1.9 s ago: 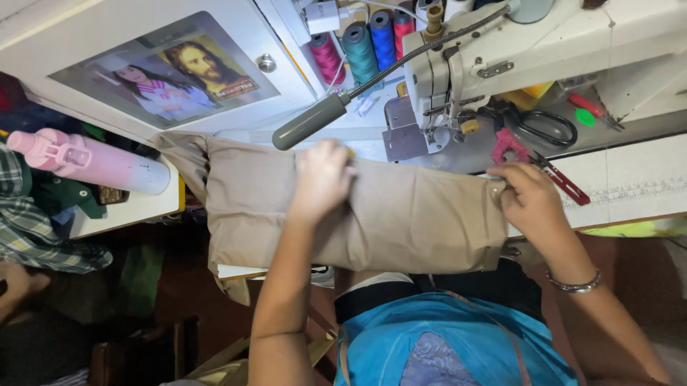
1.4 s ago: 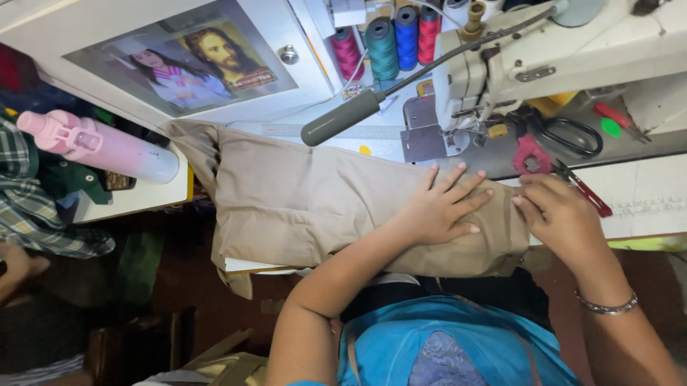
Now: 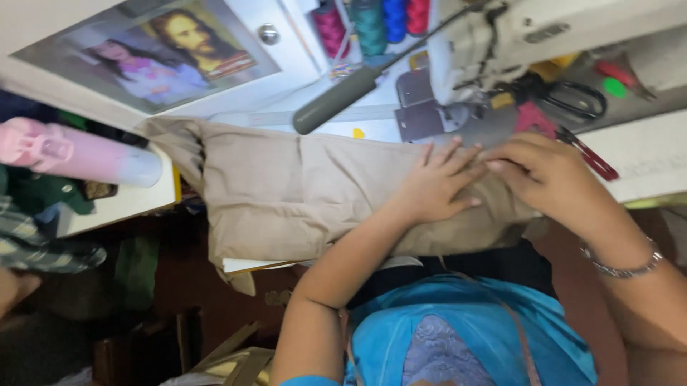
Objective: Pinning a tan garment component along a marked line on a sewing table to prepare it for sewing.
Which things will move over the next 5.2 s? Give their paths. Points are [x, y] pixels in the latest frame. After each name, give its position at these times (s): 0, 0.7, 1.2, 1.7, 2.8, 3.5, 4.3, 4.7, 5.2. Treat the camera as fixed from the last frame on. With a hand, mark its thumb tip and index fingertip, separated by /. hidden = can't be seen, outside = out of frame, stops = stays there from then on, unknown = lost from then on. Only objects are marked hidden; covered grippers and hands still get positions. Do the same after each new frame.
tan garment piece: [354, 193] [358, 200] [355, 196] [358, 193] [347, 188] [357, 198] [336, 205] [335, 202] [326, 202]
left hand: [477, 204]/[485, 167] [504, 211]/[515, 170] [502, 213]/[512, 171] [500, 212]/[512, 168] [465, 176]/[470, 144] [498, 165]/[501, 158] [419, 207]/[423, 228] [431, 196]/[433, 216] [418, 183]/[423, 194]
right hand: [491, 164]/[483, 159] [521, 226]/[523, 219] [522, 219]/[525, 219] [531, 225]/[537, 231] [352, 112]/[344, 98] [538, 186]/[536, 155] [485, 273]/[465, 244] [471, 244]/[460, 231] [449, 233]/[447, 230]

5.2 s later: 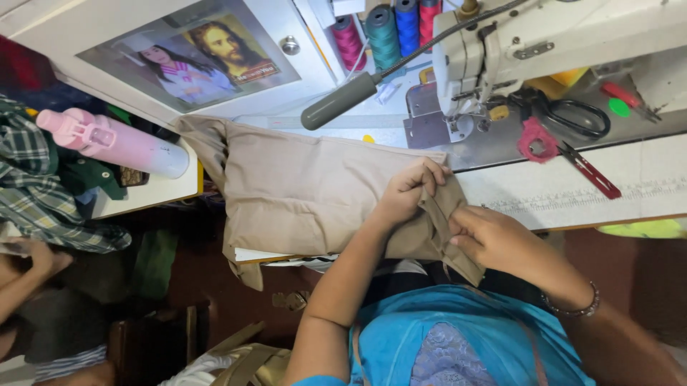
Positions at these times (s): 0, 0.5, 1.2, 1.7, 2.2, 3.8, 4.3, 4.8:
tan garment piece: [338, 198] [332, 187] [335, 184] [333, 185] [357, 197] [391, 218] [398, 215] [370, 215]
left hand: [428, 186]/[432, 197] [422, 182]/[418, 181] [429, 182]/[434, 179] [430, 181]/[437, 181] [512, 201]/[510, 197] [377, 165]/[369, 160] [259, 137]/[263, 126] [208, 150]/[210, 142]
right hand: [456, 237]/[454, 234] [421, 156]/[424, 156] [366, 78]/[362, 74] [421, 166]/[408, 149] [525, 216]/[529, 213] [595, 208]/[593, 200] unknown

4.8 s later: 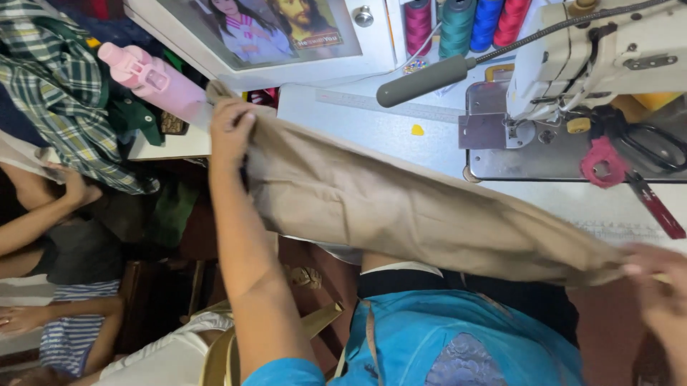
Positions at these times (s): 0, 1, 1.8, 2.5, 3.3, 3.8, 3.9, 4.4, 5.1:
left hand: [253, 114]/[256, 106] [360, 115]/[362, 111] [574, 272]/[595, 221] [575, 266]/[596, 221] [564, 252]/[583, 217] [486, 192]/[487, 177] [484, 184]/[481, 175] [483, 183]/[481, 177] [465, 168]/[458, 167]
right hand: [627, 266]/[615, 266] [615, 227]/[620, 223] [618, 227]/[618, 224] [604, 261]/[616, 234] [578, 251]/[596, 220] [576, 251]/[594, 221] [576, 251]/[593, 221] [550, 238]/[563, 209] [507, 224]/[516, 189]

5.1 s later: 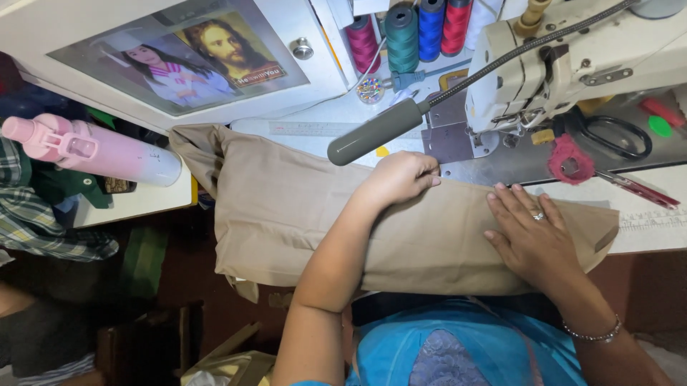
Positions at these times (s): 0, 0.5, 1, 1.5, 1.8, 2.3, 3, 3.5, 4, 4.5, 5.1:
blue-headed straight pin: hidden hidden hidden hidden hidden [450, 181] [444, 184] [445, 184] [440, 186] [385, 140] [385, 140]
left hand: [437, 180]/[430, 180] [430, 175]/[430, 178] [434, 171]/[429, 177] [434, 172]/[429, 178] [434, 172]/[431, 179] [434, 175]/[433, 178] [429, 176]/[435, 169] [425, 178]/[441, 170] [419, 173]/[442, 163] [384, 175]/[382, 166] [360, 199]/[348, 169]
right hand: [489, 233]/[492, 196] [468, 200]/[462, 178] [384, 80]/[370, 74] [381, 76]/[372, 72] [387, 82]/[383, 74] [455, 183]/[455, 183] [451, 185]/[453, 187] [450, 186]/[451, 187] [446, 188]/[446, 184] [457, 251]/[450, 215] [457, 241]/[452, 205]

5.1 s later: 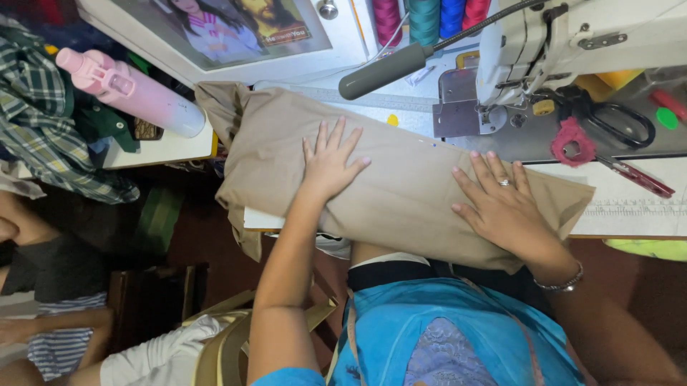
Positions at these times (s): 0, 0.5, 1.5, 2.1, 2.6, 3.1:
tan garment piece: [386, 188] [371, 160] [362, 149] stops
left hand: [367, 158]/[360, 131] [345, 121]/[332, 90] [410, 233]/[413, 223] [418, 238]/[416, 231] [418, 233]/[412, 228] [410, 238]/[406, 239]
right hand: [454, 206]/[454, 174] [450, 212]/[455, 174] [440, 247]/[433, 235] [432, 240]/[435, 237] [434, 247]/[431, 247] [462, 224]/[460, 221]

